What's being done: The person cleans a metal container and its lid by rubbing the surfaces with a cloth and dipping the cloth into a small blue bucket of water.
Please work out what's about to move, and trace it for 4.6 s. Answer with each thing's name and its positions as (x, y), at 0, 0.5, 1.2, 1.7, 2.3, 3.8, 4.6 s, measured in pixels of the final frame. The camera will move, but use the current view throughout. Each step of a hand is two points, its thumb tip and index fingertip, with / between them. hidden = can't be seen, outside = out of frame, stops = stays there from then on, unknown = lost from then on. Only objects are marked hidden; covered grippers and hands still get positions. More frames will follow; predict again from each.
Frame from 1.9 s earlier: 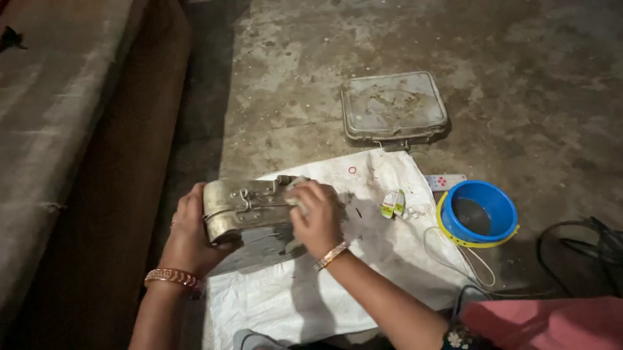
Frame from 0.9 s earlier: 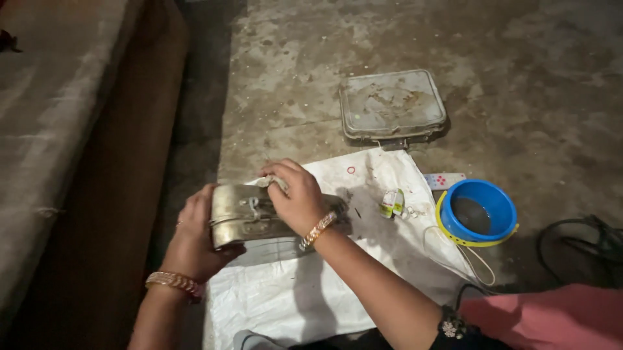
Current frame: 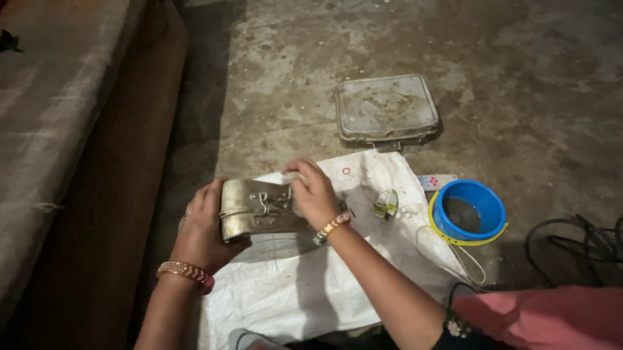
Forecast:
shiny metal case: (271, 216) (272, 216) (273, 214) (267, 209) (267, 205) (241, 228) (222, 230)
grey cleaning cloth: (295, 185) (305, 179) (324, 213) (309, 225) (312, 221) (322, 229) (308, 248)
left hand: (247, 246)/(221, 175) (247, 245)/(225, 173) (241, 239)/(220, 169) (210, 203)/(234, 155) (280, 204)/(296, 175) (225, 242)/(240, 199) (214, 237)/(223, 199)
right hand: (295, 177)/(287, 169) (317, 173)/(313, 160) (313, 206)/(307, 185) (297, 211)/(292, 186) (302, 211)/(306, 186) (329, 215)/(320, 216) (319, 233)/(309, 234)

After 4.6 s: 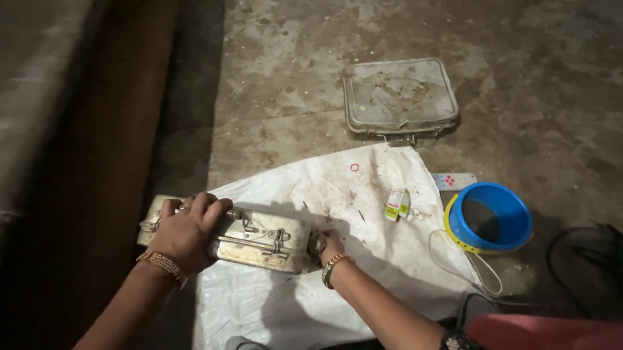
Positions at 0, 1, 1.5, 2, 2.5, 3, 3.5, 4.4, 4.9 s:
grey cleaning cloth: (316, 244) (280, 207) (223, 203) (249, 200) (270, 196) (233, 203) (233, 204) (314, 216) (304, 204)
left hand: (220, 242)/(229, 200) (217, 233)/(224, 182) (224, 231)/(219, 182) (222, 235)/(220, 181) (225, 238)/(221, 182) (225, 237)/(218, 183) (219, 217)/(218, 180) (221, 238)/(214, 182) (224, 246)/(217, 194)
right hand: (329, 229)/(318, 229) (293, 244)/(274, 226) (226, 251)/(208, 229) (259, 240)/(242, 216) (283, 231)/(261, 210) (252, 236)/(221, 218) (233, 247)/(211, 222) (308, 221)/(315, 202) (304, 190)/(309, 180)

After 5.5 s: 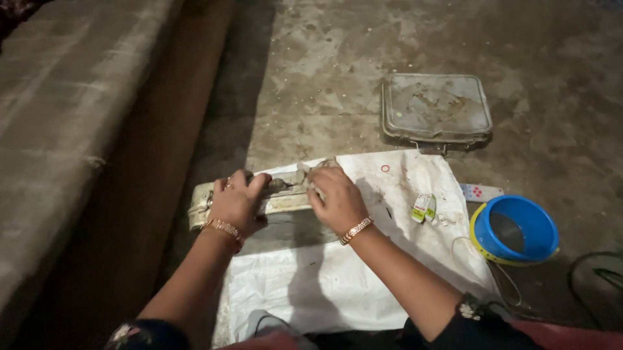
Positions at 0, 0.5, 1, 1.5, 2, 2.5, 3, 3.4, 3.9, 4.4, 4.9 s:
grey cleaning cloth: (319, 172) (305, 174) (272, 228) (277, 216) (296, 200) (314, 199) (315, 201) (314, 192) (267, 193) (285, 189) (356, 212)
left hand: (265, 225)/(268, 181) (265, 228)/(266, 186) (269, 224)/(238, 156) (273, 226)/(251, 170) (273, 229)/(255, 174) (273, 231)/(256, 176) (273, 229)/(259, 176) (271, 229)/(258, 175) (255, 205)/(255, 171) (270, 217)/(256, 175) (269, 215)/(252, 168)
right hand: (312, 189)/(311, 179) (308, 181)/(301, 171) (259, 193)/(256, 185) (267, 189)/(269, 181) (286, 182)/(283, 173) (306, 170)/(304, 158) (288, 178)/(285, 167) (312, 158)/(316, 145) (271, 225)/(257, 210) (297, 214)/(276, 199) (360, 205)/(359, 189)

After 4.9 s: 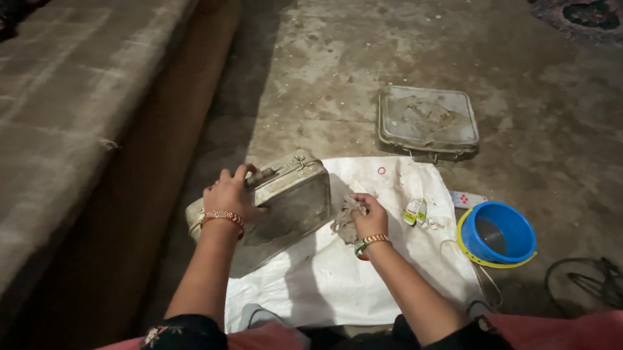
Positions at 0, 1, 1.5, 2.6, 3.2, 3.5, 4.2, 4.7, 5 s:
shiny metal case: (268, 212) (261, 223) (243, 232) (235, 230) stops
grey cleaning cloth: (348, 218) (315, 202) (277, 235) (280, 214) (288, 218) (287, 226) (271, 225) (256, 206) (256, 217)
left hand: (266, 216)/(252, 171) (246, 206)/(204, 187) (213, 216)/(193, 216) (268, 253)/(259, 210) (255, 260)/(258, 210) (253, 257)/(260, 210) (264, 250)/(266, 217) (248, 227)/(240, 214) (261, 246)/(241, 211)
right hand: (351, 211)/(351, 196) (319, 190)/(326, 177) (258, 271)/(256, 241) (278, 245)/(281, 218) (281, 242)/(283, 226) (281, 248)/(285, 227) (277, 224)/(275, 218) (267, 199)/(268, 187) (258, 235)/(254, 205)

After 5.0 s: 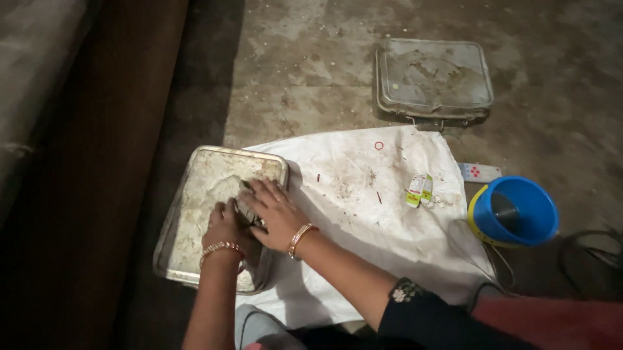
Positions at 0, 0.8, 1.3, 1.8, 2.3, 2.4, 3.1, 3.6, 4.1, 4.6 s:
grey cleaning cloth: (248, 206) (240, 262) (258, 182) (253, 216) (266, 199) (272, 216) (291, 205) (290, 259) (242, 211) (223, 244)
left hand: (256, 236)/(231, 196) (227, 216)/(227, 201) (233, 206)/(224, 197) (246, 216)/(237, 200) (260, 233)/(245, 199) (256, 232)/(246, 197) (260, 231)/(248, 196) (250, 239)/(240, 213) (228, 248)/(222, 226) (201, 216)/(194, 216)
right hand: (253, 227)/(244, 192) (243, 269)/(228, 260) (264, 194)/(251, 179) (271, 235)/(264, 216) (279, 220)/(272, 196) (285, 236)/(280, 216) (294, 208)/(296, 201) (294, 240)/(287, 244) (264, 226)/(239, 207) (234, 264)/(215, 252)

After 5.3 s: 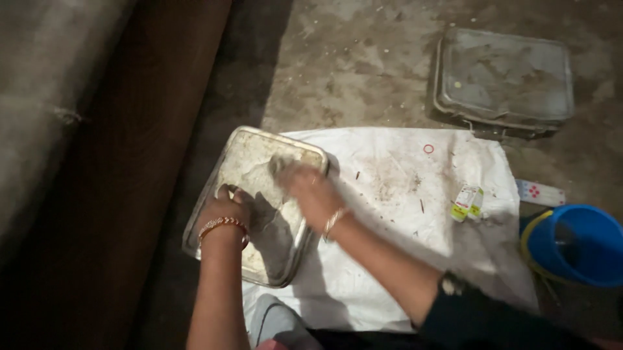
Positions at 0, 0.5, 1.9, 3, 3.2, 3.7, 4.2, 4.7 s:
grey cleaning cloth: (282, 171) (270, 216) (428, 226) (581, 248) (580, 245) (576, 221) (408, 231) (376, 250)
small blue bucket with yellow handle: (574, 245) (574, 245) (574, 245) (570, 243) (570, 239) (580, 222) (415, 238) (383, 262)
left hand: (237, 190)/(225, 186) (247, 198)/(236, 192) (407, 198)/(397, 197) (556, 248)/(552, 229) (574, 251)/(570, 228) (560, 242)/(576, 220) (404, 243)/(403, 228) (371, 254)/(368, 238)
right hand: (299, 190)/(276, 179) (297, 224)/(281, 209) (439, 210)/(423, 202) (602, 245)/(616, 233) (609, 247)/(617, 232) (618, 215)/(622, 198) (440, 214)/(433, 197) (406, 223)/(397, 221)

